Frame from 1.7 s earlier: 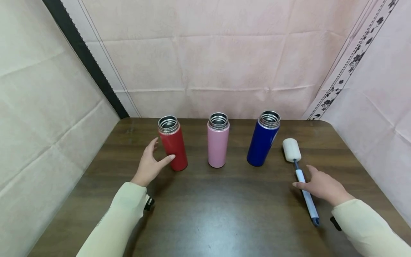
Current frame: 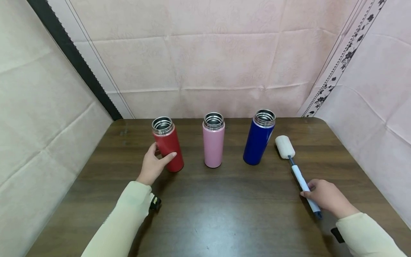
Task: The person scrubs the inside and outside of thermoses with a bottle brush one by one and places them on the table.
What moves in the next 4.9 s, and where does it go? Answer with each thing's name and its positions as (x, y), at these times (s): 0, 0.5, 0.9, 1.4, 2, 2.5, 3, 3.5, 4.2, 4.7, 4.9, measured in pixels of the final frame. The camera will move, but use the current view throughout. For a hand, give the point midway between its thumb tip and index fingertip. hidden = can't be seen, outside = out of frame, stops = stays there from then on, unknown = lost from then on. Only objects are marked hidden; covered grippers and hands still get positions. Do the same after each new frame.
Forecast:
blue-handled sponge bottle brush: (299, 177) (304, 173) (311, 162) (321, 142) (316, 129) (304, 127) (293, 125) (282, 126) (281, 116) (272, 120) (265, 123)
right hand: (304, 192) (310, 185) (322, 178) (336, 165) (335, 152) (323, 148) (317, 145) (315, 140) (322, 132) (318, 126) (307, 125)

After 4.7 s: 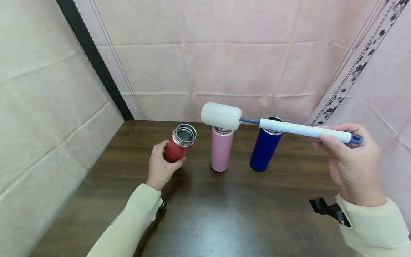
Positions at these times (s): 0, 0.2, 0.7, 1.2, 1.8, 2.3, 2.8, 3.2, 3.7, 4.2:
red thermos: (179, 145) (180, 146) (181, 148) (184, 150) (185, 151) (190, 152) (195, 155) (196, 155) (199, 155) (210, 154)
blue-handled sponge bottle brush: (281, 126) (274, 128) (262, 132) (263, 130) (261, 123) (260, 125) (254, 129) (247, 131) (232, 138) (225, 144)
left hand: (176, 150) (177, 151) (179, 151) (181, 153) (183, 154) (187, 155) (191, 158) (193, 159) (194, 159) (205, 157)
right hand: (326, 134) (315, 133) (301, 130) (297, 123) (292, 110) (291, 107) (281, 110) (271, 112) (253, 123) (233, 135)

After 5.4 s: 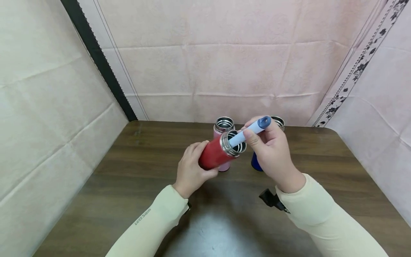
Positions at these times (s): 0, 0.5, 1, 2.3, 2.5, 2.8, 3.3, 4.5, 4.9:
blue-handled sponge bottle brush: (234, 141) (235, 142) (255, 137) (235, 146) (237, 145) (260, 136) (279, 131) (248, 141) (241, 144)
right hand: (242, 129) (251, 124) (286, 115) (259, 126) (266, 122) (291, 115) (317, 110) (274, 122) (251, 133)

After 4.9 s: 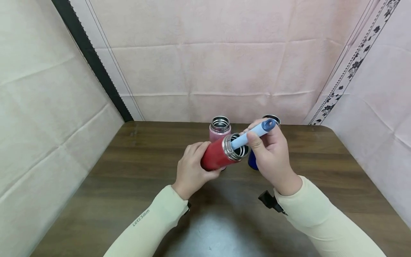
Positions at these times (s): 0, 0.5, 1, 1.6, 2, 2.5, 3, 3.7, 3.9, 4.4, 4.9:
red thermos: (221, 153) (211, 154) (211, 153) (208, 154) (206, 154) (198, 152) (188, 153) (193, 155) (195, 155) (198, 154) (192, 145)
blue-handled sponge bottle brush: (236, 143) (247, 137) (272, 126) (286, 127) (291, 127) (302, 121) (312, 116) (280, 121) (281, 119) (289, 117) (299, 127)
left hand: (215, 157) (207, 158) (206, 157) (203, 158) (200, 158) (192, 155) (184, 155) (192, 155) (193, 156) (194, 155) (189, 150)
right hand: (246, 132) (274, 115) (308, 103) (327, 104) (335, 104) unknown

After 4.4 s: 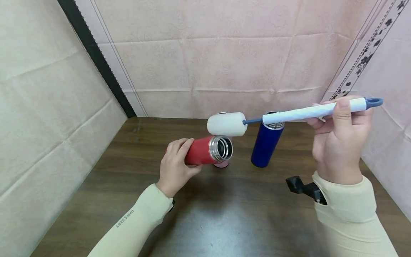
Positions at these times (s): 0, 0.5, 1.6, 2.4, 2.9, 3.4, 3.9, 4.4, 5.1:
red thermos: (200, 151) (194, 142) (195, 150) (194, 143) (190, 145) (195, 146) (192, 143) (187, 140) (203, 152)
blue-handled sponge bottle brush: (293, 114) (303, 125) (294, 122) (302, 112) (296, 113) (283, 114) (274, 123) (261, 145) (265, 111)
left hand: (196, 152) (191, 147) (195, 151) (190, 150) (189, 147) (193, 144) (188, 138) (183, 134) (198, 145)
right hand: (339, 98) (344, 109) (340, 102) (353, 99) (349, 98) (335, 97) (321, 104) (299, 116) (316, 90)

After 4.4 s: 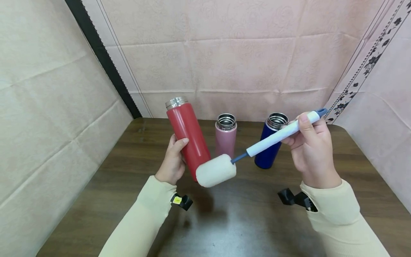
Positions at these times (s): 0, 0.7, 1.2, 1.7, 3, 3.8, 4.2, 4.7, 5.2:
red thermos: (190, 140) (205, 152) (203, 151) (193, 143) (212, 159) (197, 145) (201, 148) (210, 158) (209, 157)
blue-handled sponge bottle brush: (262, 146) (268, 113) (258, 119) (253, 148) (266, 110) (254, 151) (259, 138) (270, 106) (261, 118)
left hand: (186, 134) (200, 146) (197, 144) (187, 135) (209, 151) (190, 133) (195, 136) (203, 144) (200, 140)
right hand: (301, 118) (319, 91) (306, 96) (287, 113) (313, 89) (285, 115) (295, 104) (318, 86) (305, 92)

